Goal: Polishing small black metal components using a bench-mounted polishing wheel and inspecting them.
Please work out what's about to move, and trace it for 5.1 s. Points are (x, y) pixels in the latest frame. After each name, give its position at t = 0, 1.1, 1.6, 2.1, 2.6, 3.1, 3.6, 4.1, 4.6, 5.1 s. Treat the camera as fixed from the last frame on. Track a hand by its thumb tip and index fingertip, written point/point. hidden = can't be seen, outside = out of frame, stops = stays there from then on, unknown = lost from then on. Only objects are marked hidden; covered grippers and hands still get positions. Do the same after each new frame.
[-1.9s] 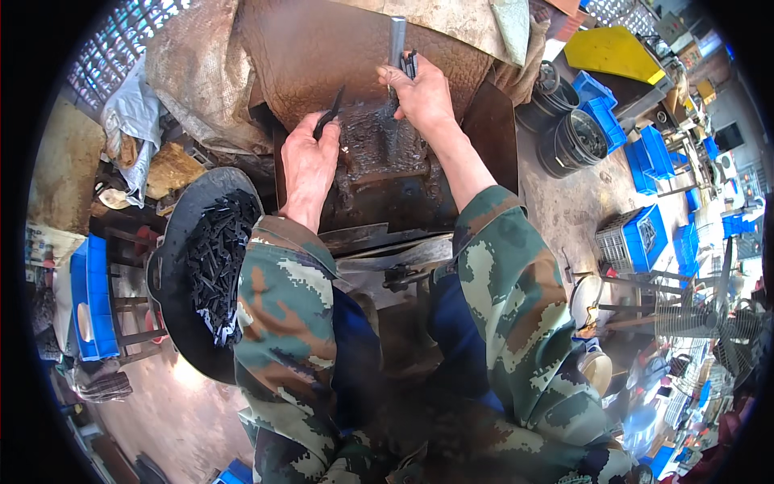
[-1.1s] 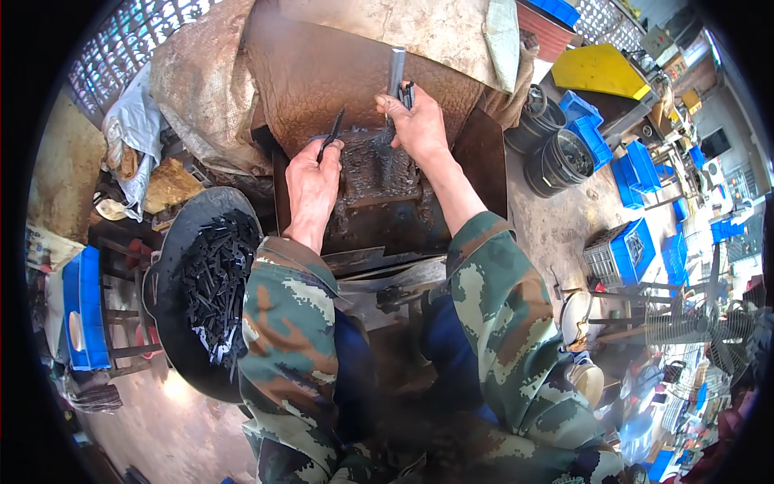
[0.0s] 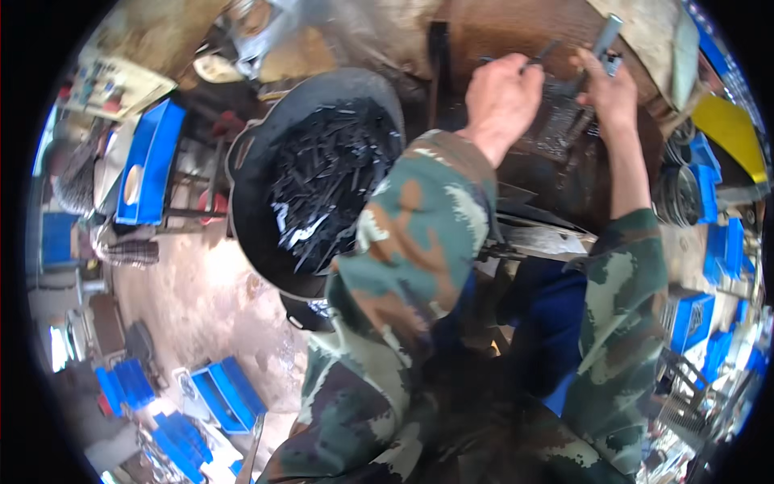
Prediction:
metal lever handle of the clamping jig: (596, 52) (589, 65) (544, 256) (544, 260) (544, 260) (544, 260) (544, 260) (544, 260) (567, 229) (581, 67)
bundle of black plier halves with ground edges: (611, 64) (600, 78) (540, 236) (583, 178) (597, 145) (615, 165) (601, 198) (574, 228) (586, 222) (611, 64)
black wire-stripper half: (538, 59) (518, 45) (517, 92) (505, 123) (552, 111) (524, 128) (521, 136) (507, 113) (491, 88) (473, 63)
black wire-stripper half: hidden hidden hidden hidden (560, 130) (581, 152) (598, 169) hidden hidden hidden
left hand: (523, 65)/(515, 70) (521, 60)/(516, 68) (519, 100)/(509, 96) (494, 126)/(493, 122) (551, 125)/(552, 139) (501, 125)/(503, 125) (505, 136)/(510, 131) (492, 109)/(476, 114) (520, 90)/(506, 91) (542, 80)/(532, 76)
right hand: (570, 46)/(572, 48) (566, 68)/(568, 71) (539, 245)/(536, 224) (562, 177)/(553, 175) (575, 126)/(568, 123) (598, 143)/(585, 146) (619, 154)/(603, 158) (557, 228)/(554, 214) (561, 222)/(564, 200) (580, 57)/(580, 53)

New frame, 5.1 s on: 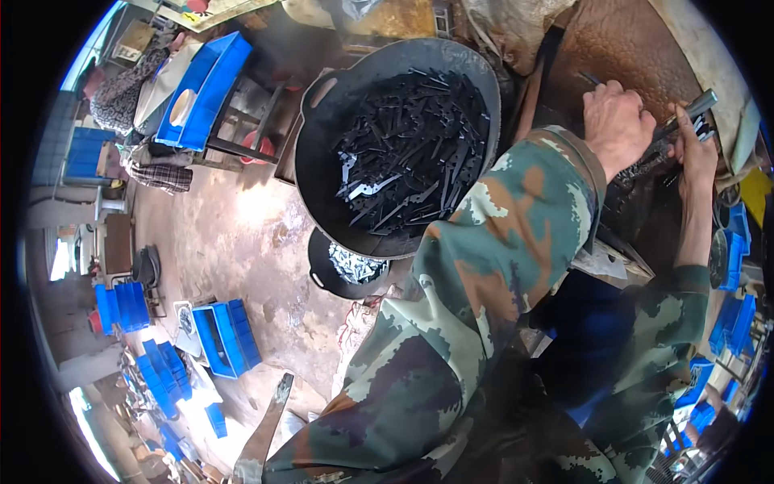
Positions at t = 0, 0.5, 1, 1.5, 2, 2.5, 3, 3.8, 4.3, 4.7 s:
metal lever handle of the clamping jig: (680, 120) (681, 111) (672, 121) (672, 123) (670, 124) (665, 120) (669, 123) (673, 117) (677, 108) (678, 102)
bundle of black plier halves with ground edges: (701, 126) (702, 121) (695, 119) (696, 122) (691, 121) (687, 116) (692, 118) (691, 117) (686, 110) (677, 106)
small bunch of black plier halves: hidden hidden hidden hidden (398, 156) (413, 143) (399, 137) (400, 127) (460, 112) (605, 111)
left hand: (646, 119)/(638, 112) (650, 113)/(644, 110) (422, 136)/(410, 128) (414, 152)/(407, 140) (401, 154)/(401, 151) (404, 151)/(414, 153) (396, 147)/(400, 146) (406, 130)/(397, 125) (446, 120)/(455, 120) (593, 99)/(587, 126)
right hand: (679, 111)/(678, 106) (677, 101)/(675, 96) (673, 95)/(674, 102) (674, 97)/(675, 105) (674, 96)/(676, 100) (671, 95)/(673, 102) (674, 96)/(674, 103) (672, 95)/(672, 105) (665, 92)/(662, 94) (662, 88)/(660, 92)

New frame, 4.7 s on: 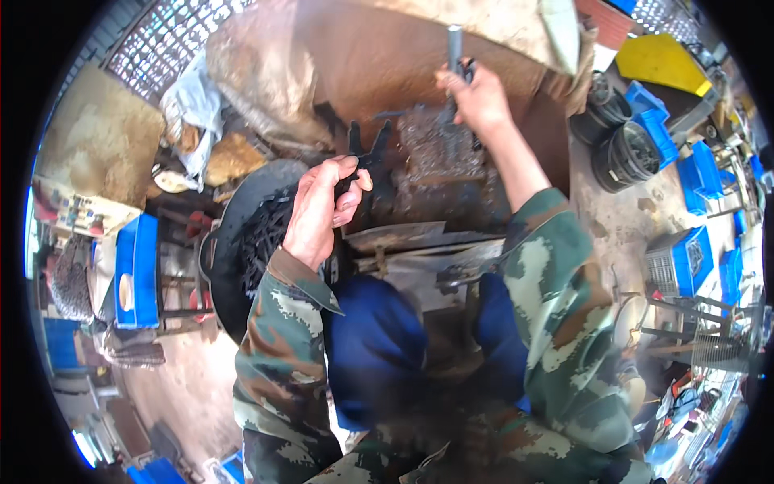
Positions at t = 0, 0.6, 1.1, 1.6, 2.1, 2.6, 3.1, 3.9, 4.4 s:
metal lever handle of the clamping jig: (453, 73) (453, 74) (460, 71) (455, 70) (458, 72) (450, 73) (458, 102) (477, 283) (477, 277)
bundle of black plier halves with ground edges: (467, 73) (468, 78) (480, 79) (472, 78) (467, 81) (459, 80) (475, 107) (482, 251) (517, 155)
black wire-stripper half: (392, 114) (392, 114) (392, 114) (392, 114) (392, 114) hidden hidden hidden (461, 135)
small bunch of black plier halves: (365, 157) (407, 109) (422, 111) (423, 111) (411, 109) (391, 110) (383, 106) (421, 164) (429, 130)
left hand: (347, 159)/(360, 182) (420, 122)/(425, 128) (422, 126)/(424, 131) (433, 128)/(436, 127) (421, 123)/(424, 131) (410, 121)/(413, 125) (400, 117)/(407, 131) (417, 175)/(411, 173) (443, 148)/(447, 155)
right hand: (439, 72)/(445, 74) (446, 77)/(453, 77) (449, 76)/(454, 77) (451, 81)/(460, 77) (443, 78)/(453, 79) (437, 79)/(446, 80) (446, 109)/(452, 110) (483, 262)/(468, 248) (493, 139)/(485, 138)

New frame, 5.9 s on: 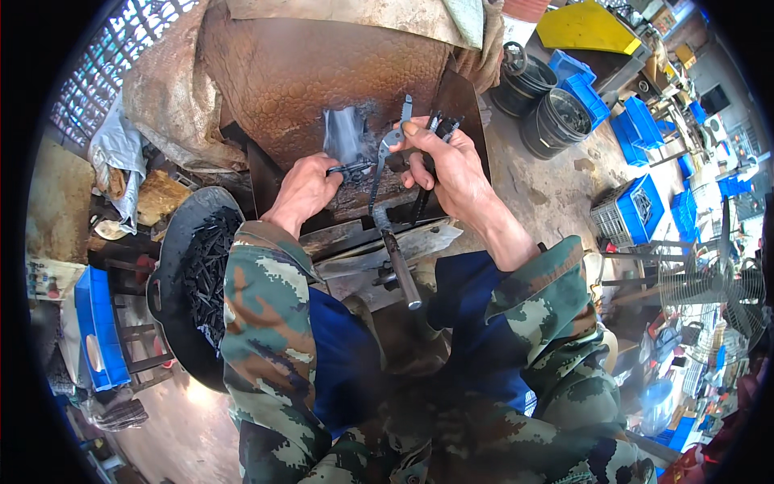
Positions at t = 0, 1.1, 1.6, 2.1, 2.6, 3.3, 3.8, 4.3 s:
bundle of black plier halves with ground edges: (434, 145) (420, 185) (439, 249) (447, 315) (451, 318) (458, 318) (454, 323) hidden
black wire-stripper half: (388, 143) (400, 175) (412, 214) (424, 253) (435, 291) stops
small bunch of black plier halves: (347, 168) (294, 210) (351, 274) (401, 331) (395, 319) (374, 308) (364, 302) (362, 302)
left hand: (336, 176)/(341, 168) (321, 211)/(333, 199) (372, 278)/(382, 268) (419, 331)/(412, 325) (411, 326)/(410, 320) (395, 314)/(392, 310) (390, 308)/(387, 310) (388, 307)/(387, 312)
right hand: (412, 125)/(405, 130) (386, 188)/(386, 187) (430, 214)/(410, 213) (458, 284)/(433, 273) (448, 295)/(434, 271) (458, 295)/(443, 271) (458, 297)/(444, 269) unknown

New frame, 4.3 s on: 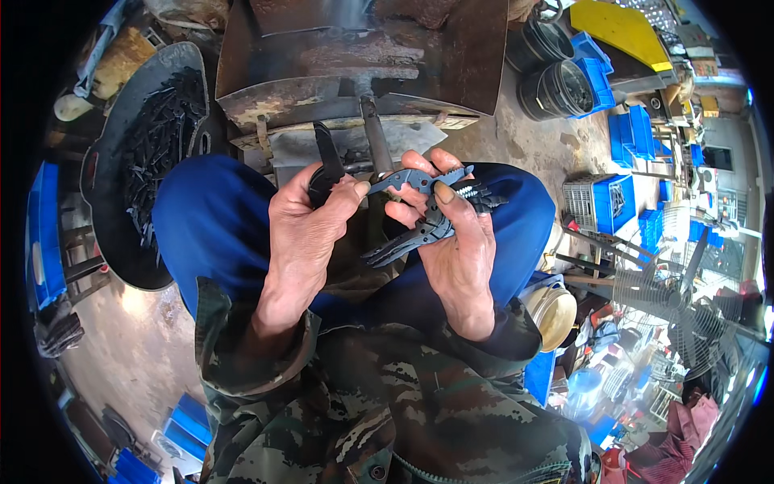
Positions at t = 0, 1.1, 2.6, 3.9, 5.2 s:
bundle of black plier halves with ground edges: hidden (429, 222) (723, 197) (611, 162) (655, 228)
black wire-stripper half: (417, 180) (403, 207) hidden (583, 13) (662, 23)
small bunch of black plier halves: (325, 168) (354, 208) hidden outside hidden
left hand: (356, 183)/(354, 188) (371, 219)/(381, 200) unknown

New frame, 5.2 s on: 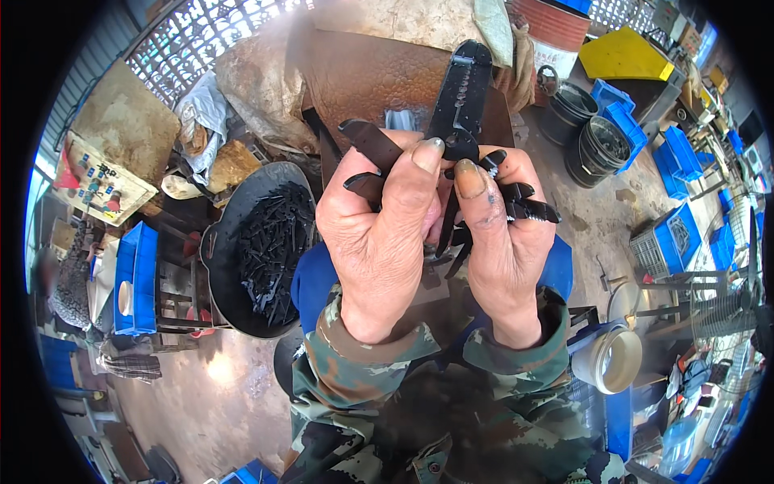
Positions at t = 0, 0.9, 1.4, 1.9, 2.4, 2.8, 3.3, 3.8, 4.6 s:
bundle of black plier halves with ground edges: (514, 203) (504, 199) (496, 198) (487, 184) (481, 176) (460, 181) (451, 181) (481, 177) (493, 197)
black wire-stripper half: (469, 131) (461, 131) (452, 131) (440, 128) (444, 134) (436, 137) (432, 141) (413, 139) hidden
small bunch of black plier halves: (370, 160) (369, 158) (361, 160) (364, 145) (393, 144) (405, 151) (403, 154) (379, 153) (441, 168)
black wire-stripper half: (449, 123) (439, 127) (430, 128) (423, 125) (432, 131) (428, 143) (422, 140) (397, 143) hidden
left hand: (422, 140)/(436, 155) (414, 138)/(428, 150) (408, 137)/(423, 149) (406, 135)/(421, 150) (420, 141)/(432, 152) (424, 153)/(427, 149) (416, 159)/(427, 163) (400, 154)/(412, 156) (453, 169)/(458, 176)
right hand: (466, 175)/(461, 163) (459, 175)/(451, 159) (451, 173)/(445, 160) (444, 163)/(440, 164) (449, 159)/(444, 167) (447, 169)/(456, 161) (438, 180)/(444, 167) (454, 165)/(454, 163) (521, 151)/(506, 159)

